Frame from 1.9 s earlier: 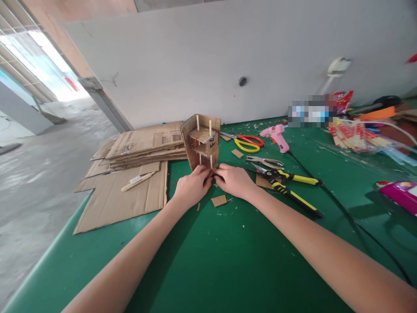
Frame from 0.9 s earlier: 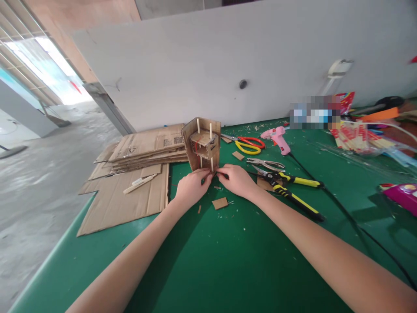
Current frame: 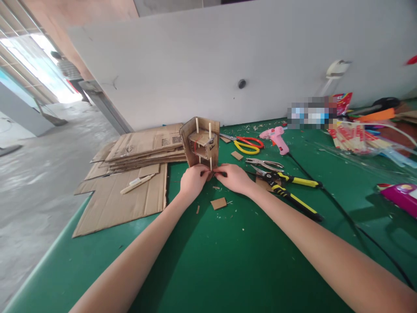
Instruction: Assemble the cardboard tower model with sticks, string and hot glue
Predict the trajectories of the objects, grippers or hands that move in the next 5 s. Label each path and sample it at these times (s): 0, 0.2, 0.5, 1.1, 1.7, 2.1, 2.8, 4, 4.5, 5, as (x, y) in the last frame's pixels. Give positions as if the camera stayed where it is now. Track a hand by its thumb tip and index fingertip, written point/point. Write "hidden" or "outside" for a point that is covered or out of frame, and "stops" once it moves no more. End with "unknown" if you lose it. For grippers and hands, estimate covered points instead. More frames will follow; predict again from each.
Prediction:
left hand: (207, 172)/(212, 175) (209, 172)/(212, 173) (209, 171)/(212, 172) (209, 171)/(212, 171) (206, 173)/(210, 174) (207, 176)/(213, 177) (209, 172)/(211, 174) (194, 211)/(193, 211) (185, 169)/(186, 160) (190, 171)/(194, 167)
right hand: (217, 173)/(210, 174) (218, 173)/(211, 174) (217, 175)/(209, 175) (219, 172)/(212, 173) (216, 177)/(212, 179) (215, 179)/(212, 179) (215, 184)/(217, 187) (213, 183)/(208, 181) (204, 180)/(197, 173) (203, 181)/(198, 173)

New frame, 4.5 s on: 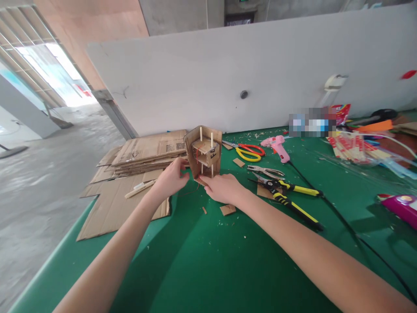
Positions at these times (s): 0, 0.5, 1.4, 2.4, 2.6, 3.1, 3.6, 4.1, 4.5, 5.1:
left hand: (189, 175)/(191, 167) (194, 177)/(198, 174) (200, 182)/(201, 177) (200, 183)/(202, 179) (200, 183)/(202, 180) (201, 183)/(201, 180) (201, 182)/(203, 177) stops

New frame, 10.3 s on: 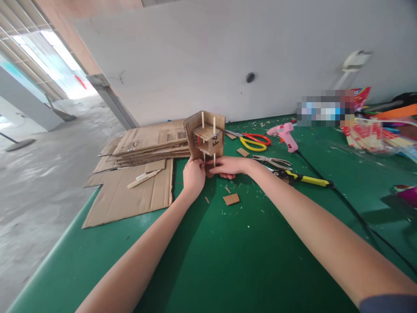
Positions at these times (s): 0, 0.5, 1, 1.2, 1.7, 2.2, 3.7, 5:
left hand: (201, 165)/(206, 168) (201, 165)/(207, 165) (204, 167)/(205, 167) (204, 168)/(203, 168) (204, 172)/(206, 168) (202, 171)/(208, 168) (202, 170)/(205, 165) (201, 174)/(200, 174)
right hand: (209, 172)/(203, 165) (210, 172)/(204, 164) (210, 171)/(205, 165) (216, 167)/(214, 164) (211, 176)/(209, 171) (209, 175)/(210, 173) (209, 173)/(204, 170) (218, 184)/(212, 177)

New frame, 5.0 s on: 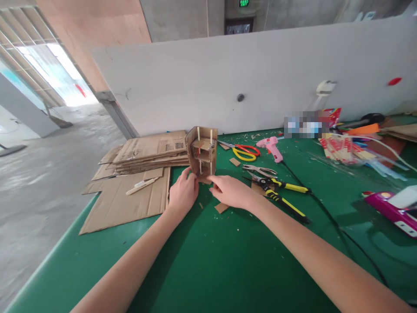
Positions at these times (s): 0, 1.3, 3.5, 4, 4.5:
left hand: (197, 181)/(196, 181) (147, 200)/(149, 200) unknown
right hand: (212, 190)/(207, 184) (241, 196)/(227, 199) unknown

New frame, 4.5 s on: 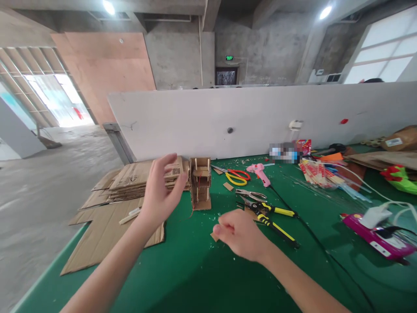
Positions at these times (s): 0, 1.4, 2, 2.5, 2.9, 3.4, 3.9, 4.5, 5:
cardboard tower model: (201, 183) (204, 189) stops
yellow and black pliers: (267, 215) (267, 215) (264, 213) (268, 185) (246, 177) (239, 173) (235, 171) stops
left hand: (183, 176)/(179, 158) (203, 177)/(197, 160) (185, 162)/(176, 169) (194, 179)/(191, 156) (207, 182)/(199, 159) (203, 181)/(198, 159) (204, 184)/(199, 159) (203, 190)/(197, 159) (202, 188)/(196, 160)

